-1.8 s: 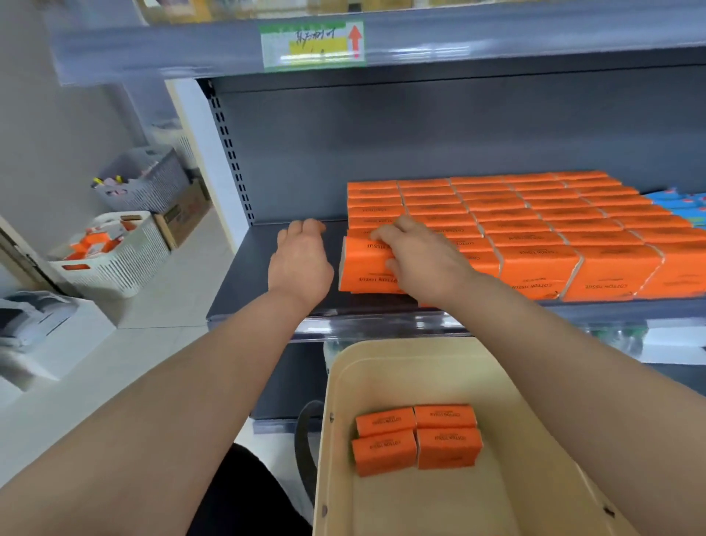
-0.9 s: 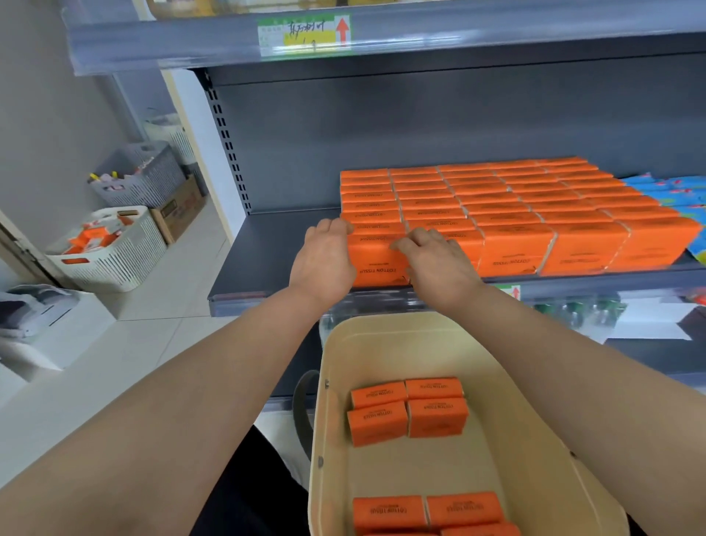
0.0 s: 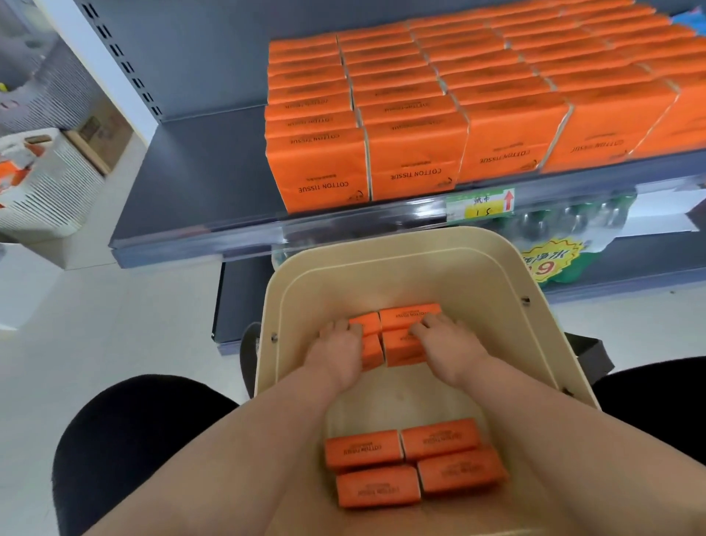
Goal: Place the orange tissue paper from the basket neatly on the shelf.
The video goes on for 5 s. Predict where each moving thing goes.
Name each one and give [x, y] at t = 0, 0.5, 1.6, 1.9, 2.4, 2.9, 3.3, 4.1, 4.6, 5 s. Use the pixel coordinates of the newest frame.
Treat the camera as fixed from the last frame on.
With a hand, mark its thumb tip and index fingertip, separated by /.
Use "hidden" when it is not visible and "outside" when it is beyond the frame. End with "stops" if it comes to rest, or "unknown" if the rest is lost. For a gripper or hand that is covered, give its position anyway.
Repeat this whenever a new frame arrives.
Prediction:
orange tissue pack: [364, 353] [357, 352] [325, 203] [196, 125] [206, 128] [239, 83] [257, 73] [233, 55] stops
orange tissue pack: [406, 347] [408, 360] [426, 231] [366, 116] [294, 26] [296, 32] [305, 25] [191, 46] [214, 86] [234, 88]
left hand: [355, 354]/[355, 332] [349, 348]/[356, 337] [298, 207]/[299, 156] [188, 144]/[179, 102] [185, 131]/[183, 109] [214, 89]/[223, 67] [230, 76]/[245, 51] [160, 81]/[159, 48] [187, 107]/[190, 93] [217, 104]/[208, 90]
right hand: [429, 346]/[413, 325] [427, 352]/[413, 340] [457, 211]/[441, 174] [409, 104]/[377, 51] [339, 18]/outside [322, 32]/outside [334, 28]/outside [222, 46]/[192, 21] [235, 77]/[218, 48] [278, 67]/[274, 71]

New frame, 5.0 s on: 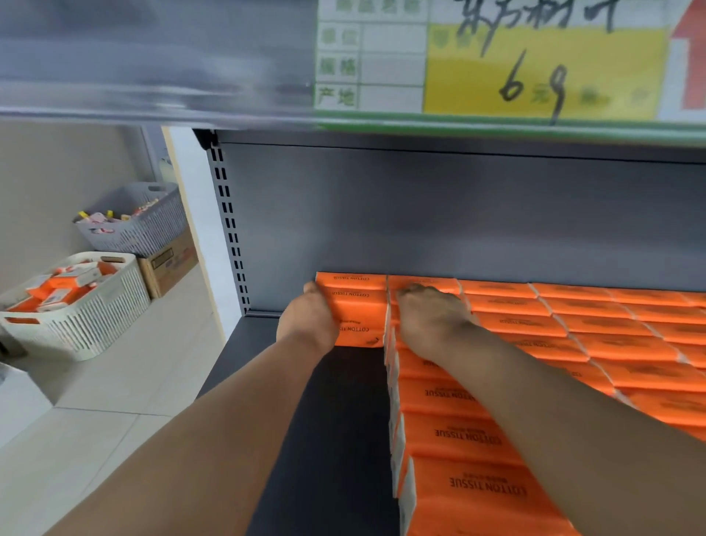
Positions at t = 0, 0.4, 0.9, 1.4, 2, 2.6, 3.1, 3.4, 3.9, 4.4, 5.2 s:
orange tissue pack: outside outside outside outside outside outside outside outside outside [341, 413] [361, 335]
orange tissue pack: outside outside outside outside outside outside outside outside outside [531, 377] [471, 360]
left hand: [322, 313]/[318, 300] [321, 315]/[317, 299] [362, 353]/[340, 306] outside outside outside outside outside outside [289, 441]/[306, 403] [336, 336]/[349, 305]
right hand: [412, 307]/[401, 303] [422, 312]/[409, 299] [516, 388]/[487, 353] outside outside outside outside outside outside outside/[624, 358] [537, 387]/[507, 319]

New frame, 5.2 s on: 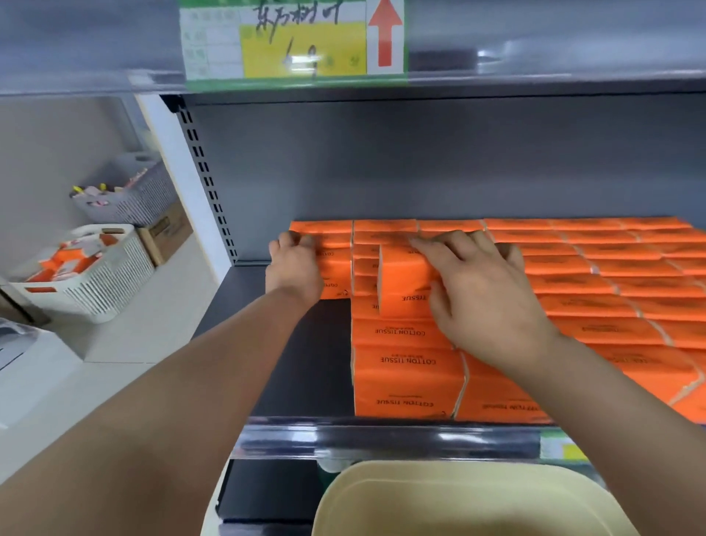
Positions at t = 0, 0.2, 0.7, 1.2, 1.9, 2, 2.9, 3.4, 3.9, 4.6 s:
orange tissue pack: [328, 273] [328, 274] [318, 261] [307, 248] stops
orange tissue pack: [413, 282] [411, 277] [301, 278] [304, 285] stops
left hand: [299, 270]/[310, 245] [292, 274]/[298, 246] [243, 303]/[250, 265] [249, 298]/[257, 263] [283, 386]/[303, 330] [315, 438]/[339, 381] outside outside outside outside
right hand: [438, 285]/[417, 236] [433, 277]/[410, 231] [316, 272]/[294, 240] [329, 282]/[303, 249] [404, 420]/[369, 367] [439, 497]/[404, 438] outside outside outside outside

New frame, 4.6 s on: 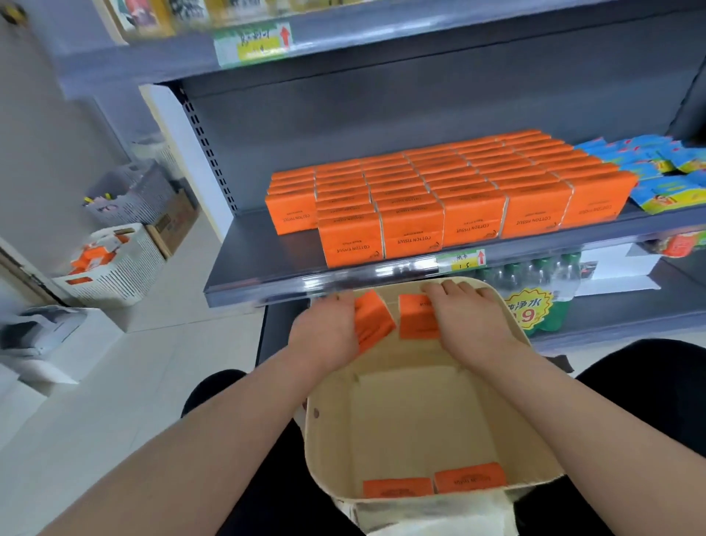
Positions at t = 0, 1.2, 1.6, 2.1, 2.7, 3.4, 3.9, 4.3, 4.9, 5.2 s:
orange tissue pack: [367, 320] [287, 197] [271, 185] stops
orange tissue pack: [422, 316] [334, 162] [271, 159] [267, 210] [271, 203] stops
orange tissue pack: [397, 487] hidden hidden hidden hidden [391, 476] [389, 476] [391, 479] [400, 430] [381, 333]
orange tissue pack: [470, 479] hidden hidden hidden hidden [464, 464] [452, 456] [449, 433] [439, 384] [428, 329]
left hand: [357, 322]/[352, 303] [262, 195]/[273, 171] [233, 199]/[236, 172] [217, 222]/[220, 190] [246, 219]/[256, 186] [397, 454]/[391, 417] [395, 452]/[387, 430] [387, 469]/[386, 441] [387, 428]/[389, 407] [371, 342]/[369, 324]
right hand: [449, 312]/[427, 282] [363, 161]/[334, 133] [293, 155]/[269, 127] [288, 203]/[263, 182] [328, 239]/[306, 215] [461, 454]/[436, 403] [449, 435]/[434, 418] [448, 408]/[437, 398] [453, 368]/[437, 355] [450, 325]/[431, 301]

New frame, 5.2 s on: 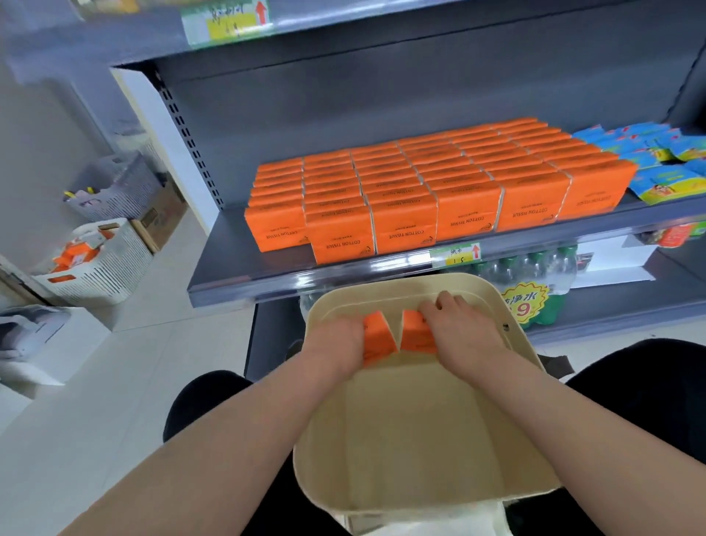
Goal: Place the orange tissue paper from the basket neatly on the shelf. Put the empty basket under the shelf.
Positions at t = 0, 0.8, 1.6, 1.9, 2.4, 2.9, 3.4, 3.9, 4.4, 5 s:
orange tissue pack: [372, 337] [262, 213] [253, 203] stops
orange tissue pack: [421, 332] [347, 242] [246, 216] [239, 231] [247, 231] [254, 237] stops
beige plastic basket: [417, 403] [417, 403] [417, 403] [417, 403] [417, 403] [417, 403] [409, 385] [419, 366] [442, 416] [442, 416]
left hand: [362, 348]/[359, 329] [231, 216]/[241, 189] [193, 235]/[196, 199] [181, 236]/[182, 194] [210, 227]/[211, 199] [268, 287]/[271, 266] [295, 346]/[298, 322] [309, 360]/[299, 327] [272, 411]/[261, 393] [221, 443]/[209, 412]
right hand: [444, 330]/[424, 305] [368, 233]/[340, 206] [262, 206]/[233, 183] [259, 214]/[231, 200] [287, 236]/[252, 213] [412, 286]/[402, 257] [467, 333]/[463, 305] [462, 333]/[454, 304] [386, 411]/[376, 372] [391, 408]/[379, 368]

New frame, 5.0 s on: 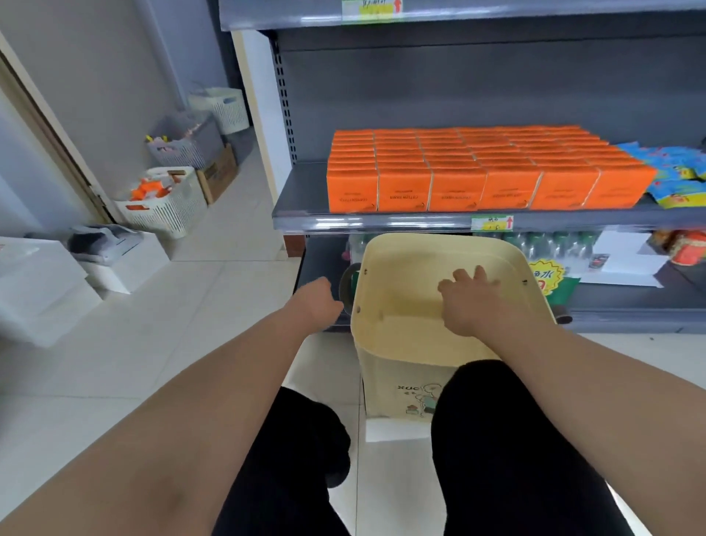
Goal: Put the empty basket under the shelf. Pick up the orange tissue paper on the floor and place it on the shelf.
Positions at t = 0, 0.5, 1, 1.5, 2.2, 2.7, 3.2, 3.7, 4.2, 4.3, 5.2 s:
beige plastic basket: [441, 320] [459, 314] [546, 332] [682, 343] [704, 344] hidden hidden hidden hidden hidden hidden
white cardboard box: [397, 429] [397, 429] [478, 442] [559, 451] hidden hidden hidden hidden hidden hidden hidden
left hand: [339, 302]/[328, 287] [360, 315]/[345, 299] [431, 333]/[419, 314] [539, 341]/[521, 324] [380, 295]/[378, 299] [304, 299]/[304, 298] [244, 257]/[249, 257] [240, 303]/[241, 302] [228, 371]/[227, 364] [217, 384]/[219, 374] [197, 432]/[195, 426]
right hand: [454, 306]/[446, 285] [514, 349]/[507, 321] [607, 370]/[590, 340] [651, 356]/[662, 343] [443, 299]/[448, 288] [338, 292]/[335, 285] [301, 264]/[295, 257] [293, 308]/[282, 304] [299, 341]/[286, 341] [291, 352]/[280, 351] [249, 413]/[241, 413]

